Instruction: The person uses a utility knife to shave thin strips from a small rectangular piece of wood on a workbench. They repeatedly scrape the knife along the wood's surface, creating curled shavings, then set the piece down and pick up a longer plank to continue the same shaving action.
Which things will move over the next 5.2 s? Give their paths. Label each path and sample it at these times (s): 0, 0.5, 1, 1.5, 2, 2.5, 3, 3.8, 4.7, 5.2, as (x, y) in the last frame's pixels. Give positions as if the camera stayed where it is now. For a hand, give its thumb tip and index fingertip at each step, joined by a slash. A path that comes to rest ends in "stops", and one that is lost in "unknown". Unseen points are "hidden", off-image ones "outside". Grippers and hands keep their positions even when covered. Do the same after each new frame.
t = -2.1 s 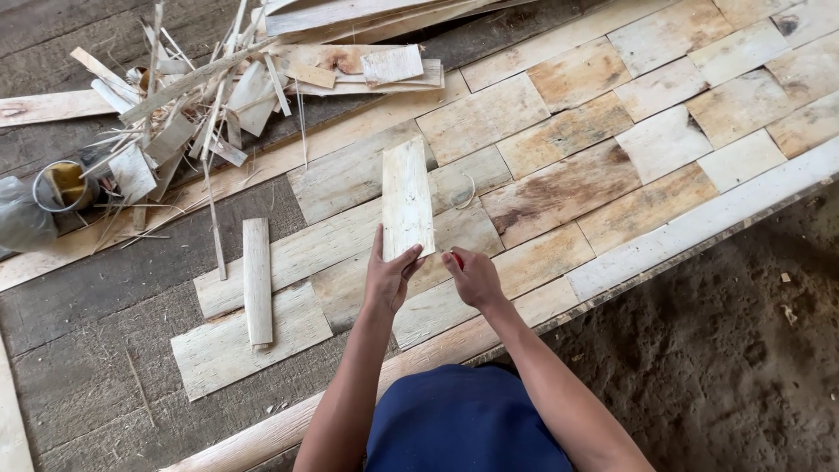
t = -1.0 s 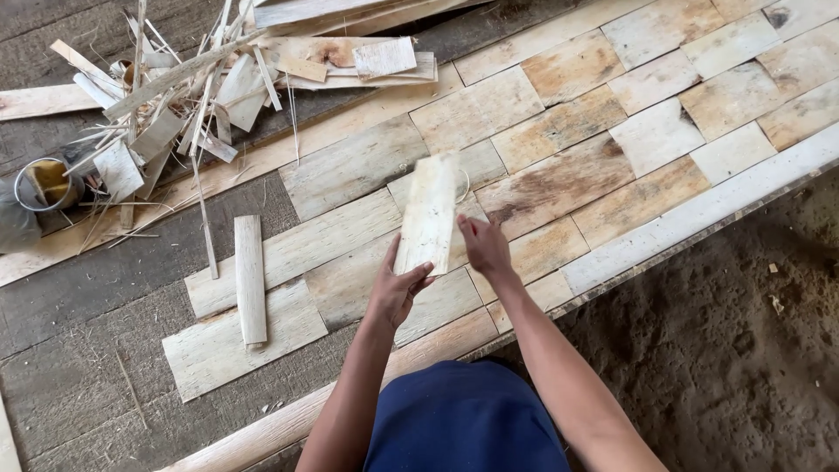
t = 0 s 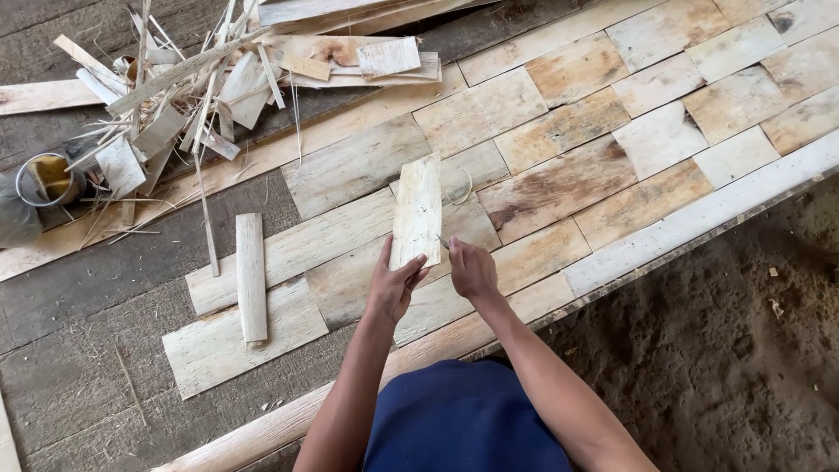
red utility knife: (450, 249) (449, 248) (447, 257) (454, 229) (447, 241) (448, 223) (451, 234) (451, 233) (446, 219) (471, 192)
right hand: (453, 239)/(457, 270) (448, 241)/(453, 272) (450, 250)/(455, 280) (457, 225)/(458, 255) (452, 233)/(455, 263) (454, 220)/(455, 248) (454, 229)/(453, 260) (454, 228)/(453, 260) (447, 211)/(451, 241) (469, 189)/(468, 217)

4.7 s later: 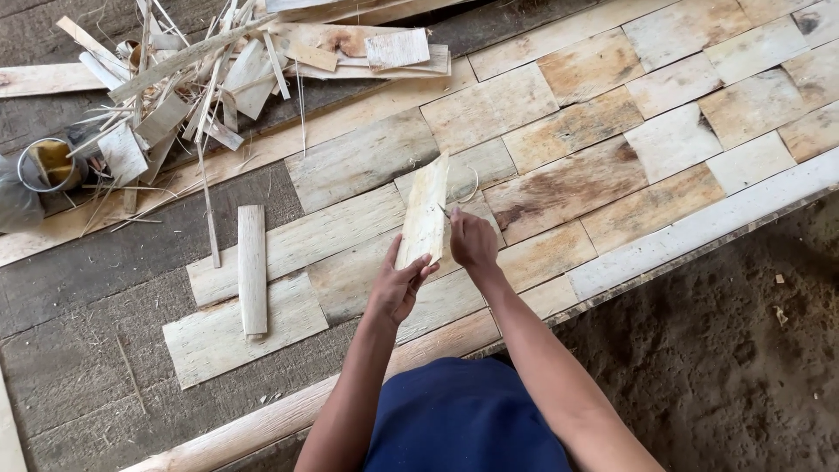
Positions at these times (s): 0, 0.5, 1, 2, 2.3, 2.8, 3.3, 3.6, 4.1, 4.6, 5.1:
rectangular pale wood veneer piece: (425, 212) (434, 220) (438, 228) (373, 236) (379, 283) (340, 342) (336, 350) (333, 350) (333, 350) (332, 350) (320, 341)
red utility knife: (451, 218) (477, 191) (482, 192) (449, 224) (446, 228) (419, 303) (412, 325) (408, 326) (408, 325) (406, 324) (398, 310)
left hand: (428, 258)/(399, 236) (434, 267)/(402, 235) (432, 281)/(405, 245) (381, 307)/(357, 282) (361, 356)/(350, 323) (291, 380)/(269, 372) (287, 381)/(269, 368) (287, 387)/(269, 370) (292, 392)/(269, 370) (294, 391)/(266, 371) (245, 374)/(214, 365)
right hand: (452, 210)/(455, 240) (476, 188)/(473, 217) (482, 187)/(480, 216) (420, 212)/(422, 220) (421, 219)/(426, 210) (403, 321)/(407, 310) (398, 340)/(399, 334) (395, 342)/(395, 334) (396, 338)/(397, 331) (394, 339)/(394, 333) (377, 313)/(382, 305)

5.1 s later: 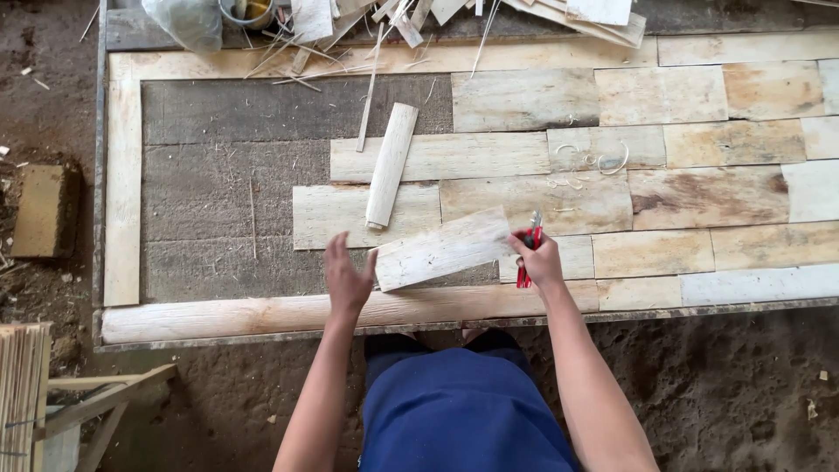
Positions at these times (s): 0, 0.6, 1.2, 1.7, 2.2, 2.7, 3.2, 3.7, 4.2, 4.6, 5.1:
rectangular pale wood veneer piece: (442, 249) (426, 228) (409, 232) (407, 252) (406, 252) (431, 256) (456, 236) (510, 226) (537, 225) (527, 220) (540, 213)
red utility knife: (530, 245) (488, 248) (452, 268) (449, 259) (439, 267) (480, 228) (485, 235) (539, 194) (572, 182) (562, 201) (565, 192)
left hand: (375, 251)/(349, 232) (411, 226)/(405, 235) (393, 224)/(391, 206) (394, 243)/(398, 223) (392, 243)/(398, 227) (420, 248)/(427, 231) (445, 224)/(448, 209) (500, 213)/(500, 199) (527, 214)/(526, 200) (521, 208)/(521, 197) (536, 204)/(533, 191)
right hand: (508, 241)/(513, 237) (492, 228)/(471, 251) (432, 263)/(452, 278) (430, 253)/(454, 272) (418, 263)/(444, 284) (458, 224)/(477, 246) (492, 228)/(497, 252) (549, 189)/(547, 214) (584, 174)/(578, 203) (574, 192)/(575, 220) (576, 182)/(575, 208)

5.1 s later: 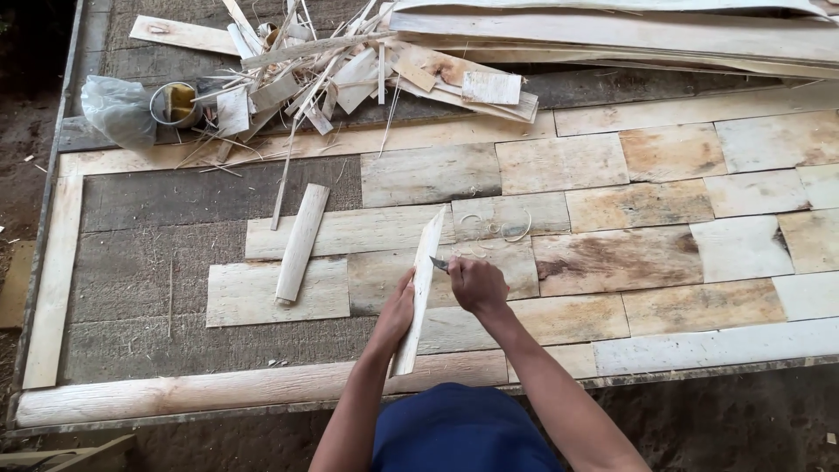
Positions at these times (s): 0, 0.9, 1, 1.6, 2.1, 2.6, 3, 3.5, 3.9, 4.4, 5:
rectangular pale wood veneer piece: (418, 290) (404, 269) (410, 266) (423, 275) (435, 263) (406, 242) (404, 242) stops
red utility knife: (446, 267) (460, 281) (458, 279) (472, 260) (470, 252) (442, 284) (438, 285) (440, 289) (438, 282) (437, 291) (438, 282)
left hand: (409, 282)/(415, 268) (399, 273)/(377, 263) (408, 273)/(383, 259) (333, 260)/(359, 252) (427, 317)/(433, 272) (404, 285)/(414, 259) (420, 287)/(424, 281) (418, 284)/(425, 282) stops
right hand: (452, 258)/(460, 281) (434, 275)/(429, 280) (428, 276)/(431, 279) (453, 261)/(448, 255) (454, 254)/(450, 251) (439, 274)/(446, 303) (436, 278)/(446, 311) (440, 278)/(445, 313) (439, 272)/(440, 307) (437, 281)/(440, 317) (439, 270)/(440, 306)

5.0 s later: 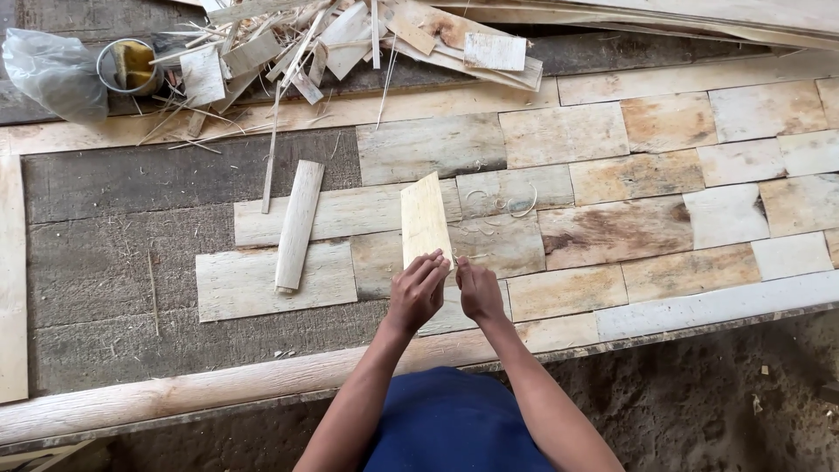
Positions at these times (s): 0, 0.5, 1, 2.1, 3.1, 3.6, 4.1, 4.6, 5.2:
rectangular pale wood veneer piece: (425, 224) (428, 223) (433, 225) (432, 222) (435, 223) (435, 219) (436, 215) stops
red utility knife: (460, 267) (465, 261) (471, 264) (467, 269) (466, 243) (464, 228) hidden hidden hidden
left hand: (447, 267)/(450, 265) (451, 259)/(456, 258) (456, 265)/(461, 265) (452, 261)/(460, 260) (459, 261)/(466, 260) (463, 258)/(467, 259) (464, 255)/(470, 255) (466, 251)/(471, 250) (459, 254)/(466, 251)
right hand: (461, 256)/(461, 291) (468, 245)/(463, 284) (477, 247)/(468, 285) (474, 254)/(470, 292) (465, 232)/(464, 267) (468, 217)/(463, 242) (462, 208)/(464, 235) (462, 201)/(462, 228) (460, 197)/(459, 220)

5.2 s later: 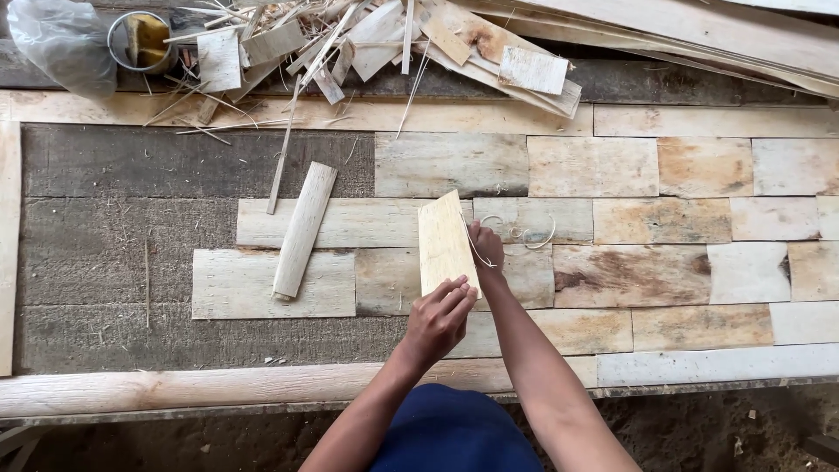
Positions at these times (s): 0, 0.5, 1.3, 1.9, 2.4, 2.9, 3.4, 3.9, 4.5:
rectangular pale wood veneer piece: (447, 246) (450, 260) (440, 246) (389, 287) (378, 249) (357, 246) (362, 267) (367, 267) (381, 278)
red utility knife: hidden hidden (481, 246) (427, 271) (398, 299) (379, 306) (391, 310) (401, 309) (417, 280)
left hand: (470, 296)/(478, 294) (473, 318)/(483, 317) (459, 335)/(458, 341) (368, 279)/(350, 229) (343, 295)/(355, 294) (343, 299)/(359, 295) (364, 312)/(374, 309) (376, 311)/(385, 307) (387, 318)/(401, 317)
right hand: (475, 219)/(470, 240) (479, 211)/(476, 232) (457, 228)/(462, 237) (410, 288)/(420, 289) (398, 292)/(398, 316) (379, 299)/(384, 329) (391, 299)/(397, 332) (401, 300)/(403, 335) (416, 274)/(419, 312)

